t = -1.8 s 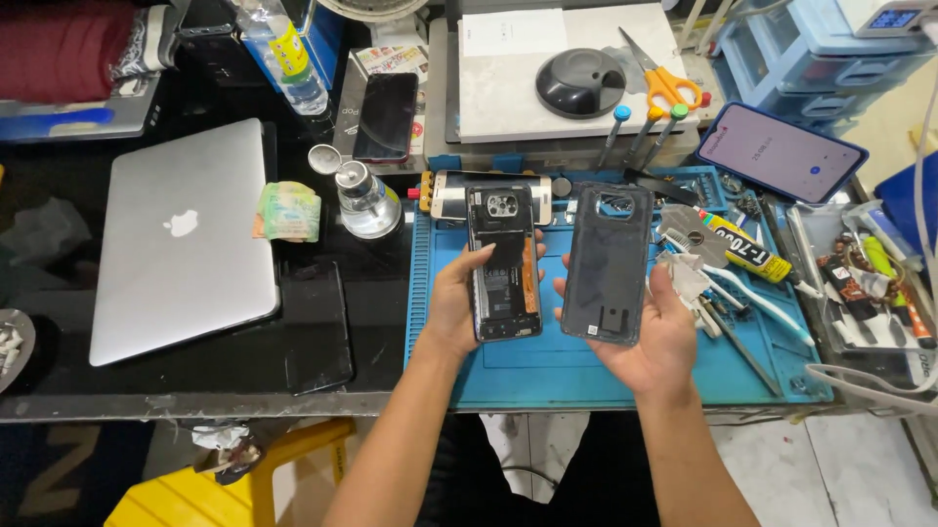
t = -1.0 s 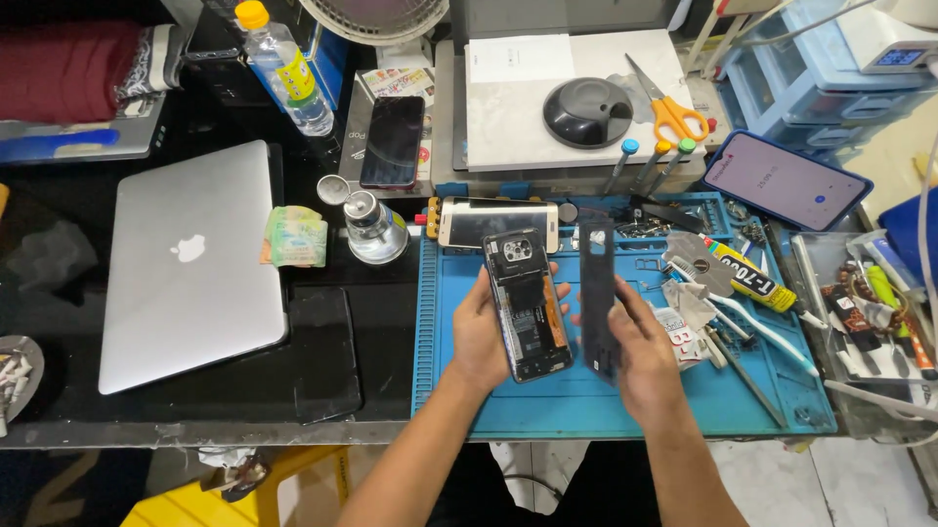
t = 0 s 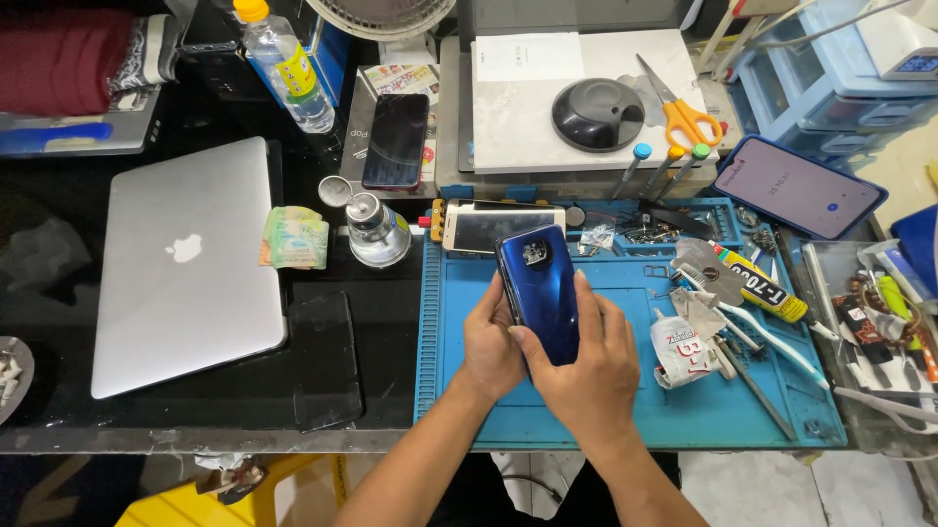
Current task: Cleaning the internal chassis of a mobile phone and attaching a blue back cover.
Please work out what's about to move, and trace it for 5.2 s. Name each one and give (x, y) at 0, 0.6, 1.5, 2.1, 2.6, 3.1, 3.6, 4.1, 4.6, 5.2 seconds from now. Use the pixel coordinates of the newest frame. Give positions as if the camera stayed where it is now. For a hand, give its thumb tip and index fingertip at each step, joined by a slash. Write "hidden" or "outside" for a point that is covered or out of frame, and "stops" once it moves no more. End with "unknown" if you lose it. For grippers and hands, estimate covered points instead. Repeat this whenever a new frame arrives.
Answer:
black phone chassis: (516, 300) (512, 297) (529, 293) (532, 295) (524, 302) (496, 260) (491, 245) (529, 296) (550, 358) (547, 361)
blue phone back cover: (544, 296) (538, 292) (533, 292) (535, 294) (525, 300) (496, 260) (491, 245) (529, 296) (550, 358) (547, 361)
small white glue cap: hidden hidden hidden hidden hidden hidden hidden (649, 306) (674, 298) (681, 278)
left hand: (498, 274)/(546, 273) (498, 271)/(544, 270) (498, 270)/(548, 267) (499, 270)/(549, 256) (469, 268)/(531, 247) (418, 225)/(494, 195) (410, 221)/(473, 184) (529, 281)/(518, 246) (552, 338)/(525, 315) (629, 362)/(588, 322)
right hand: (517, 331)/(581, 275) (512, 328)/(577, 273) (509, 327)/(571, 272) (503, 326)/(560, 278) (552, 357)/(566, 326) (464, 402)/(464, 365) (461, 403)/(464, 390) (650, 312)/(649, 300) (676, 303)/(667, 287) (689, 283)/(685, 268)

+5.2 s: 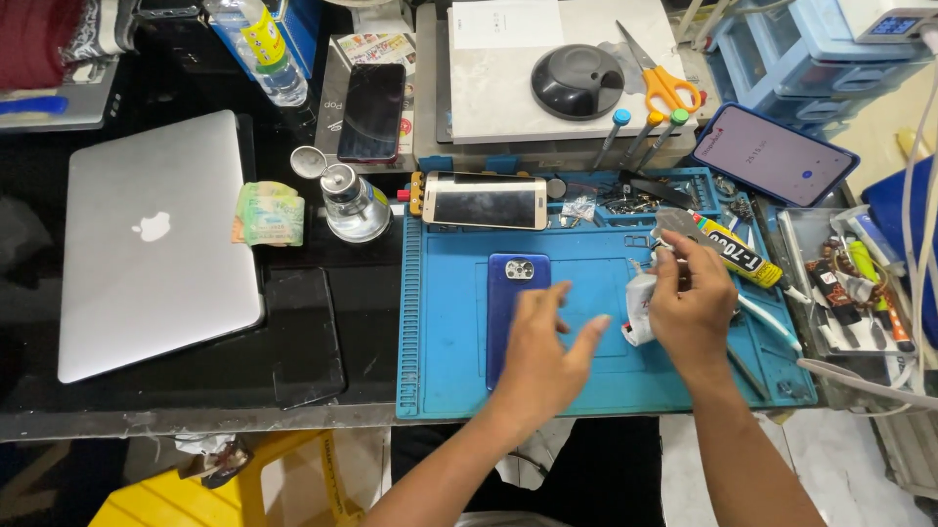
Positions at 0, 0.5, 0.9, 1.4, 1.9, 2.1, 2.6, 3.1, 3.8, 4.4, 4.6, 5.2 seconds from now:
black phone chassis: (516, 322) (516, 322) (516, 322) (516, 322) (516, 322) (529, 313) (533, 326) (540, 335) (538, 330) stops
blue phone back cover: (516, 322) (516, 322) (516, 322) (516, 322) (516, 322) (529, 313) (533, 326) (540, 335) (538, 330) stops
crumpled white glue tube: (640, 306) (644, 311) (646, 316) (644, 319) (647, 294) (655, 291) stops
small white glue cap: (658, 243) (661, 262) (640, 267) hidden hidden hidden hidden hidden hidden hidden hidden hidden
left hand: (606, 325)/(567, 288) (643, 322)/(622, 290) (644, 329)/(627, 298) (644, 326)/(631, 297) (561, 329)/(505, 270) (557, 328)/(503, 265) (540, 300)/(483, 252) (528, 255)/(519, 261) (525, 256)/(522, 267) (523, 256)/(522, 265) (519, 252)/(518, 261) (532, 288)/(524, 286)
right hand: (666, 248)/(662, 234) (662, 261)/(667, 245) (642, 263)/(640, 247) (638, 288)/(620, 263) (632, 266)/(637, 237) (559, 303)/(564, 268) (557, 263)/(554, 244) (560, 260)/(545, 260) (554, 258)/(538, 267) (568, 250)/(541, 267) (555, 285)/(553, 262) (551, 279)/(550, 260)

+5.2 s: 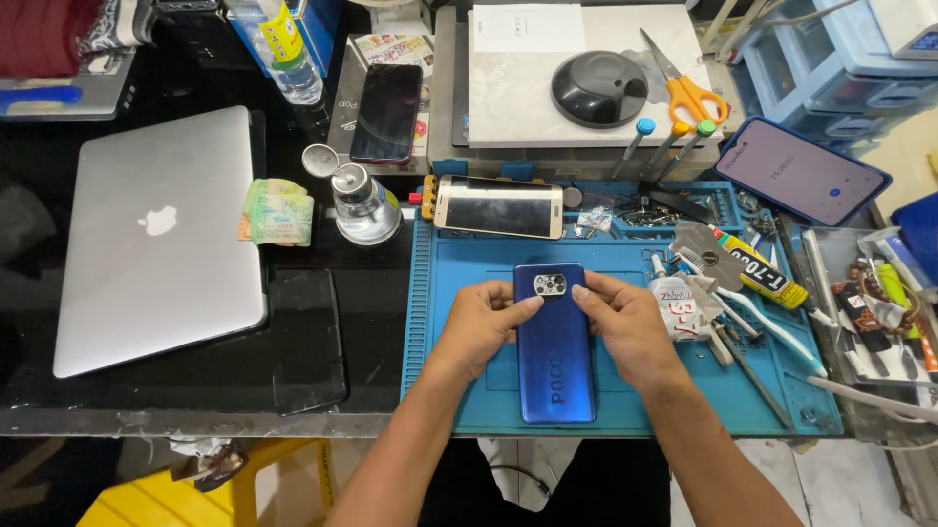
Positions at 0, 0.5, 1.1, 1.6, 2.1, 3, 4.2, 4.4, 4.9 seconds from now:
black phone chassis: (554, 343) (548, 324) (548, 318) (549, 301) (557, 294) (566, 280) (564, 355) (563, 358) (569, 347)
blue phone back cover: (554, 343) (548, 324) (548, 318) (549, 301) (557, 294) (566, 280) (564, 355) (563, 358) (569, 347)
left hand: (548, 298)/(538, 296) (544, 278)/(532, 274) (543, 290)/(534, 299) (543, 302)/(535, 308) (556, 286)/(549, 300) (560, 322)/(554, 317) (542, 279)/(550, 297) (544, 286)/(547, 304) (555, 306)/(557, 324)
right hand: (567, 290)/(565, 270) (565, 305)/(554, 285) (565, 298)/(553, 283) (573, 295)/(561, 277) (567, 300)/(558, 285) (562, 309)/(555, 287) (583, 300)/(564, 290) (595, 298)/(570, 291) (604, 308)/(591, 332)

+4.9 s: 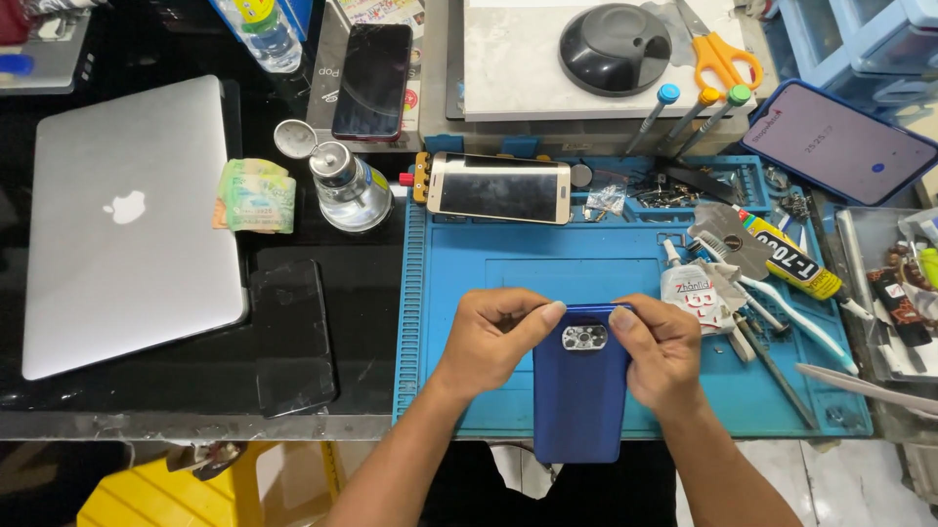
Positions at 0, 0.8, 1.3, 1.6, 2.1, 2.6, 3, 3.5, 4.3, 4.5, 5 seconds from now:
black phone chassis: (580, 381) (563, 338) (560, 328) (562, 336) (569, 324) (566, 316) (567, 309) (569, 301) (558, 289) stops
blue phone back cover: (580, 381) (563, 338) (560, 328) (562, 336) (569, 324) (566, 316) (567, 309) (569, 301) (558, 289) stops
left hand: (561, 306)/(563, 326) (537, 260)/(542, 263) (565, 317)/(550, 282) (558, 342)/(542, 282) (566, 352)/(551, 298) (559, 338)/(545, 299) (564, 373)/(556, 347) (567, 365)/(559, 346) (549, 361)/(552, 333) (546, 368)/(552, 338) (568, 359)/(548, 331)
right hand: (615, 307)/(600, 332) (579, 295)/(569, 270) (576, 327)/(573, 286) (577, 329)/(574, 286) (583, 331)/(583, 283) (581, 337)/(570, 298) (586, 333)/(572, 293) (582, 358)/(575, 297) (581, 376)/(574, 302) stops

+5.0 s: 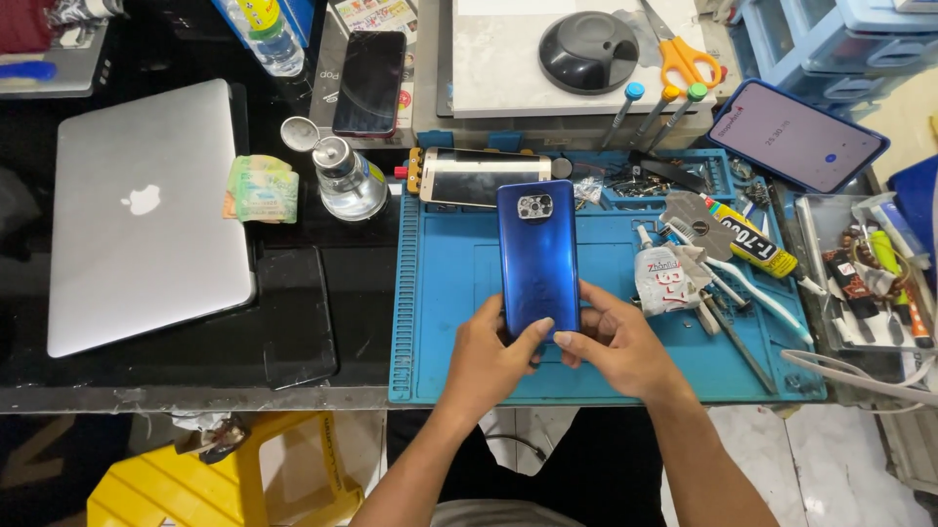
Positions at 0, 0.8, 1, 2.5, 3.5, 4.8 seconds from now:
black phone chassis: (539, 262) (530, 276) (519, 282) (539, 291) stops
blue phone back cover: (539, 262) (530, 276) (519, 282) (539, 299) stops
left hand: (547, 325)/(531, 303) (512, 289)/(448, 243) (504, 280)/(431, 206) (517, 288)/(495, 286) (514, 302)/(481, 285) (464, 273)/(480, 271)
right hand: (557, 340)/(557, 277) (571, 339)/(562, 290) (577, 324)/(566, 287) (575, 294)/(572, 280) (577, 294)/(575, 284) (595, 284)/(582, 273)

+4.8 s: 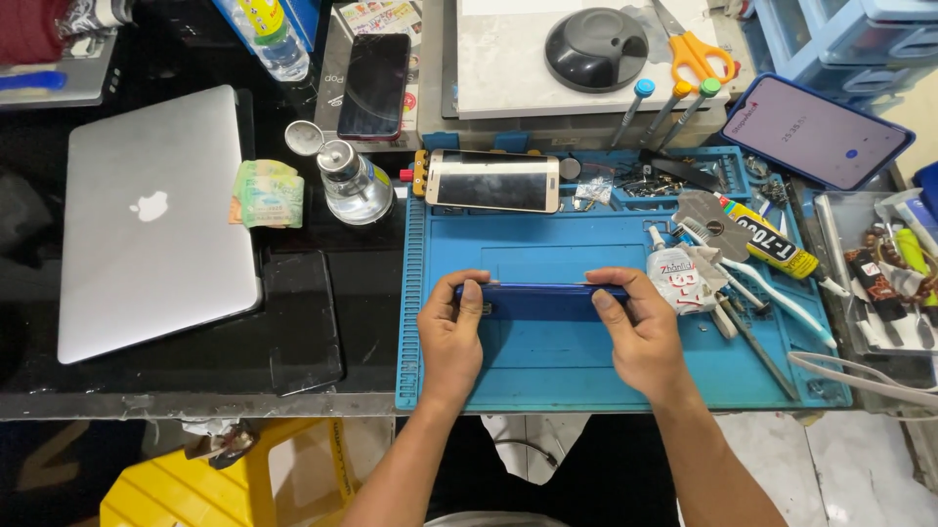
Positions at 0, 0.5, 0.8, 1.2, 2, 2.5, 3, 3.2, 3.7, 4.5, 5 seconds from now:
black phone chassis: (542, 294) (542, 308) (540, 312) (539, 312) (549, 318) stops
blue phone back cover: (542, 305) (542, 311) (540, 314) (539, 312) (549, 318) stops
small grey-white cleaning cloth: (708, 268) (708, 268) (708, 268) (706, 261) (370, 144) (329, 154) (329, 151) (328, 146) (329, 154) stops
left hand: (471, 279)/(487, 277) (505, 291)/(476, 255) (506, 284)/(481, 252) (519, 289)/(465, 258) (535, 307)/(500, 276) (530, 309)/(505, 276) (530, 306)/(504, 277) (536, 310)/(496, 272) stops
right hand: (606, 290)/(592, 278) (600, 299)/(589, 288) (726, 261)/(720, 236) (716, 262)/(724, 259) (398, 138)/(374, 133) (347, 157)/(337, 168) (349, 156)/(330, 157) (356, 155)/(332, 160) (362, 166)/(333, 168) (370, 168)/(324, 163) (369, 173)/(331, 168)

